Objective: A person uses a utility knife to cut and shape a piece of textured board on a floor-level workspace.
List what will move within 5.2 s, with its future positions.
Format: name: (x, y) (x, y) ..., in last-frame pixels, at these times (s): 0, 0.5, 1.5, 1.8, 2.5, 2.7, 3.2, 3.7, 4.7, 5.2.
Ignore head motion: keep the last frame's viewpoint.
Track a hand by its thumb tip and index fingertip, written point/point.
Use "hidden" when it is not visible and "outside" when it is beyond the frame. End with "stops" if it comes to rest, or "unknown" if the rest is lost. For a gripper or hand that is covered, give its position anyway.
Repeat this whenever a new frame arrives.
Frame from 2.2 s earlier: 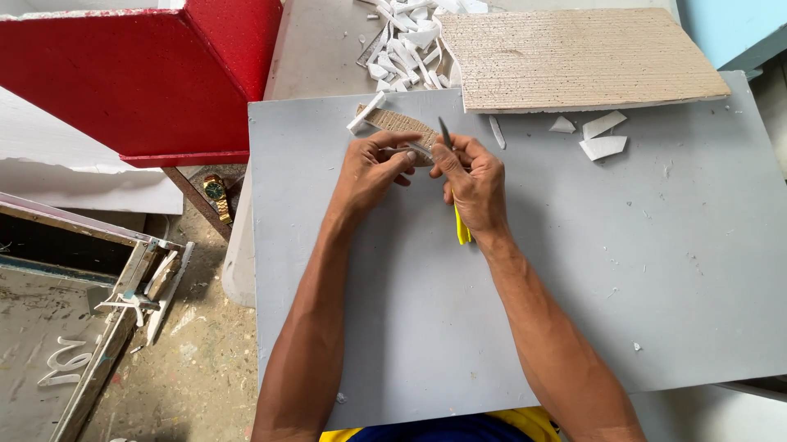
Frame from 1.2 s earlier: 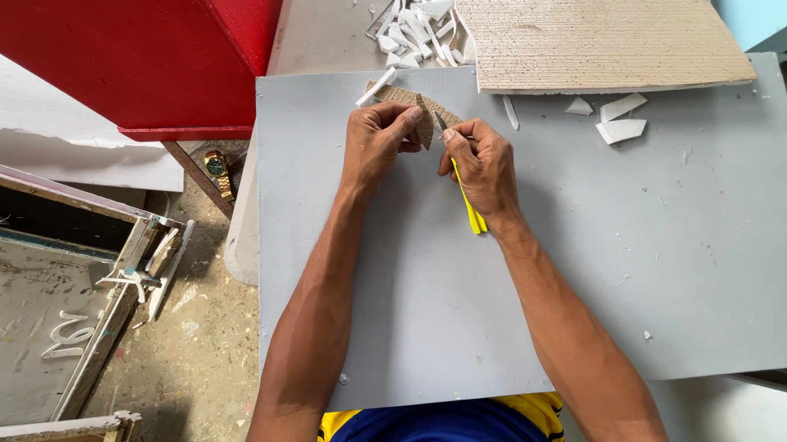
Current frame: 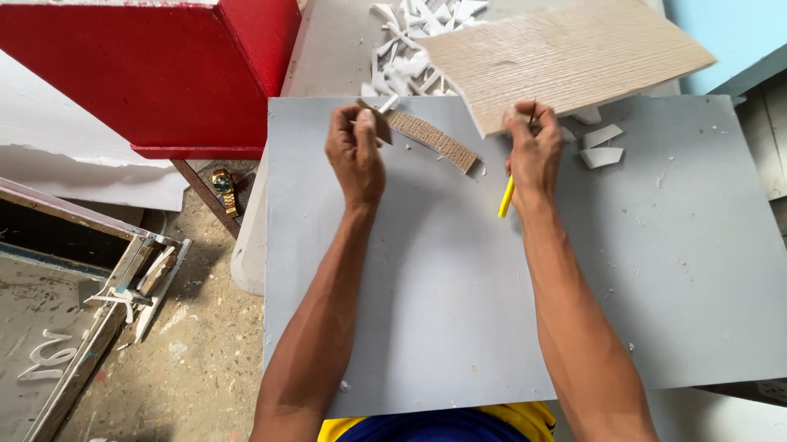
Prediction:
yellow utility knife: (514, 174) (541, 191) hidden hidden hidden hidden (481, 169) (439, 178) (423, 151) (417, 148)
small textured board piece: (376, 122) (387, 105) (402, 129) (410, 134) (403, 127) (408, 130) (407, 133) (413, 134) (408, 135) (405, 133)
large textured board: (559, 61) (515, 53) (412, 146) stops
curved textured board strip: (428, 136) (428, 136) (428, 136) (408, 310) (468, 165) (473, 168) (498, 158) stops
left hand: (361, 113)/(372, 116) (379, 106)/(393, 109) (397, 117)/(404, 120) (406, 122)/(410, 125) (397, 118)/(401, 119) (402, 122)/(403, 120) (405, 124)/(402, 119) (410, 124)/(409, 119) (404, 123)/(406, 122) (403, 123)/(405, 120)
right hand: (511, 115)/(517, 109) (510, 150)/(514, 129) (444, 298)/(431, 288) (428, 320)/(412, 306) (451, 153)/(483, 144) (474, 119)/(490, 134) (468, 125)/(458, 124) (426, 144)/(421, 161) (425, 140)/(424, 158) (419, 136)/(421, 154)

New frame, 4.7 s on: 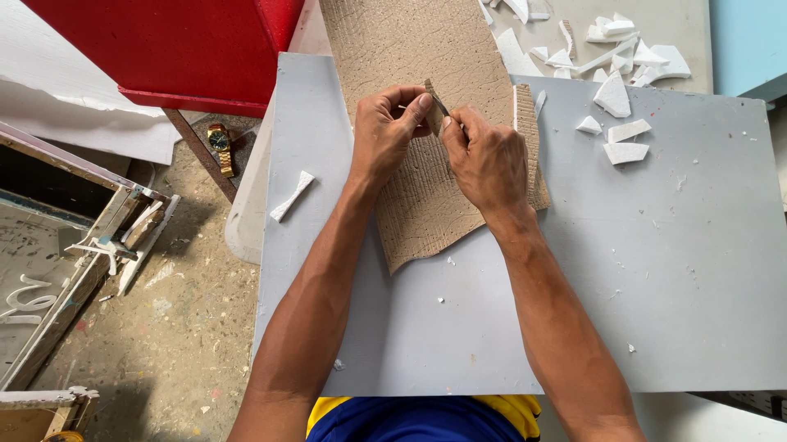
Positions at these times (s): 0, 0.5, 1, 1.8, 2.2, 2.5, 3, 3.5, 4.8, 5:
yellow utility knife: (450, 128) (444, 124) (450, 135) (449, 171) (441, 175) (463, 181) (445, 143) (427, 105) (426, 108) (429, 112)
small textured board piece: (434, 108) (432, 105) (433, 107) (425, 106) (423, 104) (423, 97) stops
left hand: (433, 94)/(434, 93) (431, 93)/(433, 91) (428, 98)/(434, 98) (422, 94)/(426, 93) (419, 93)/(424, 92) (417, 91)/(418, 85) (415, 88)/(416, 84) stops
right hand: (454, 115)/(450, 136) (447, 110)/(447, 131) (444, 117)/(450, 133) (439, 131)/(444, 146) (434, 138)/(438, 155) (457, 136)/(456, 143) (457, 136)/(466, 93) (433, 136)/(437, 104) stops

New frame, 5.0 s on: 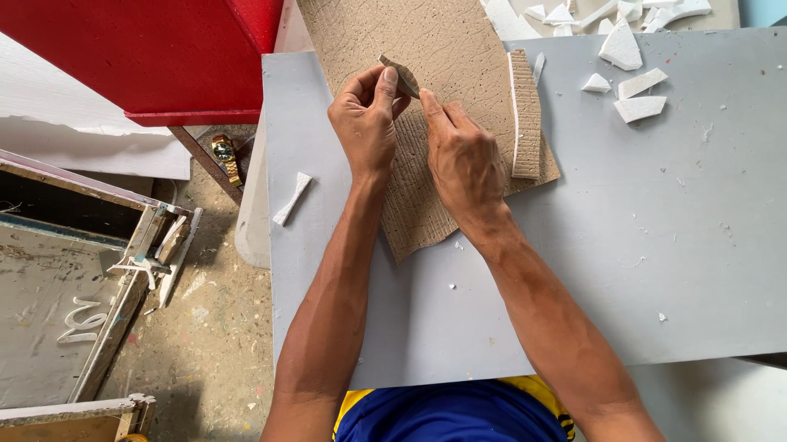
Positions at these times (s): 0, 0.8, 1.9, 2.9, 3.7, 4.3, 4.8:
yellow utility knife: (416, 95) (421, 100) (465, 101) (483, 107) (450, 151) stops
small textured board piece: (402, 77) (403, 79) (430, 84) (431, 78) (419, 80) stops
left hand: (392, 73)/(393, 68) (390, 71)/(390, 69) (425, 84)/(407, 48) (426, 84)/(418, 72) (414, 77)/(411, 67) stops
right hand: (428, 118)/(424, 88) (430, 129)/(429, 98) (425, 104)/(438, 101) (454, 96)/(448, 90) (438, 115)/(439, 130) (439, 113)/(439, 126) (438, 112)/(442, 132)

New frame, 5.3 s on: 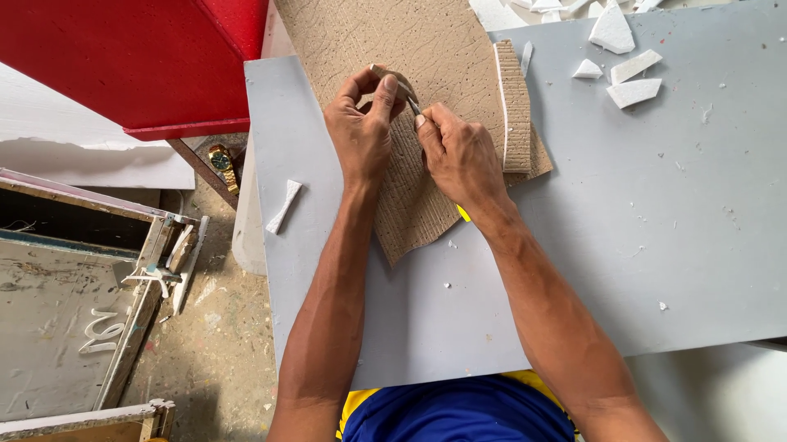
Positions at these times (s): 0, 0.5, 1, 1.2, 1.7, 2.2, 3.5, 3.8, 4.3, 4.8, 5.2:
yellow utility knife: (435, 153) (413, 102) (413, 105) (411, 105) (408, 105) (418, 100) (416, 101) (410, 103) stops
right hand: (420, 118)/(429, 138) (415, 113)/(420, 113) (417, 112)/(426, 132) (415, 110)/(425, 133) (409, 112)/(419, 125) (418, 110)/(427, 127) (415, 112)/(422, 111) (413, 110)/(413, 110) stops

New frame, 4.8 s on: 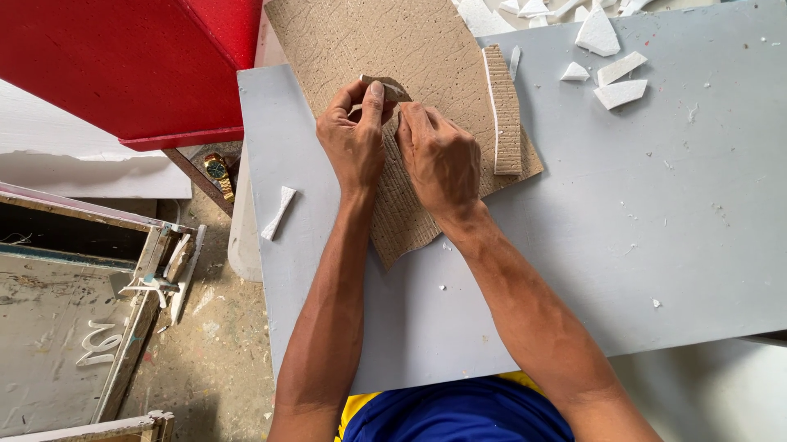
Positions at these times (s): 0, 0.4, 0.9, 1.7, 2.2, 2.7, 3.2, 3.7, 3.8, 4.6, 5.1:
yellow utility knife: (397, 107) (397, 108) (399, 110) (419, 149) (420, 150) (417, 150) (414, 149) (412, 149) (411, 146) (443, 174) (441, 184)
small textured board piece: (390, 88) (391, 88) (392, 89) (389, 88) (389, 89) (388, 88) (388, 88) (388, 87) (386, 85) (391, 123) (394, 126)
left hand: (378, 82)/(377, 78) (380, 86)/(381, 78) (380, 85)/(384, 80) (377, 85)/(382, 80) (377, 85)/(383, 82) (378, 85)/(386, 85) (378, 86)/(383, 80) (377, 84)/(380, 77) (377, 85)/(379, 78) (394, 104)/(403, 109) (400, 109)/(401, 122)
right hand: (406, 115)/(402, 114) (402, 115)/(407, 115) (400, 118)/(404, 113) (404, 114)/(401, 118) (406, 114)/(404, 118) (406, 112)/(402, 117) (403, 111)/(401, 113) (400, 115)/(398, 116) (398, 119)/(397, 112) (421, 132)/(417, 140) (418, 146)/(416, 159)

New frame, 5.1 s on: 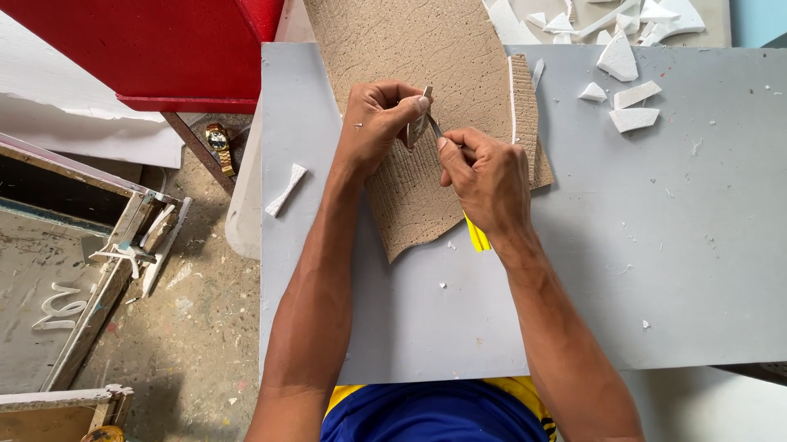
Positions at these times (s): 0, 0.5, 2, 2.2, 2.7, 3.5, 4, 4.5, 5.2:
yellow utility knife: (459, 182) (457, 180) (459, 188) (446, 138) (437, 125) (436, 131) (435, 132) (432, 134) (477, 128)
small textured board piece: (419, 118) (419, 118) (423, 111) (421, 109) (420, 108) (425, 111) (426, 110) (425, 109) (438, 103)
left hand: (428, 101)/(427, 115) (428, 102)/(428, 114) (426, 97)/(432, 105) (425, 94)/(429, 101) (421, 93)/(427, 102) (427, 98)/(433, 110) (426, 98)/(433, 107) (425, 97)/(431, 109) (436, 94)/(440, 95)
right hand: (442, 140)/(437, 153) (443, 139)/(438, 151) (442, 145)/(438, 164) (443, 144)/(444, 138) (443, 139)/(441, 143) (438, 144)/(444, 160) (435, 143)/(442, 157) (435, 145)/(441, 160) (432, 111)/(446, 98)

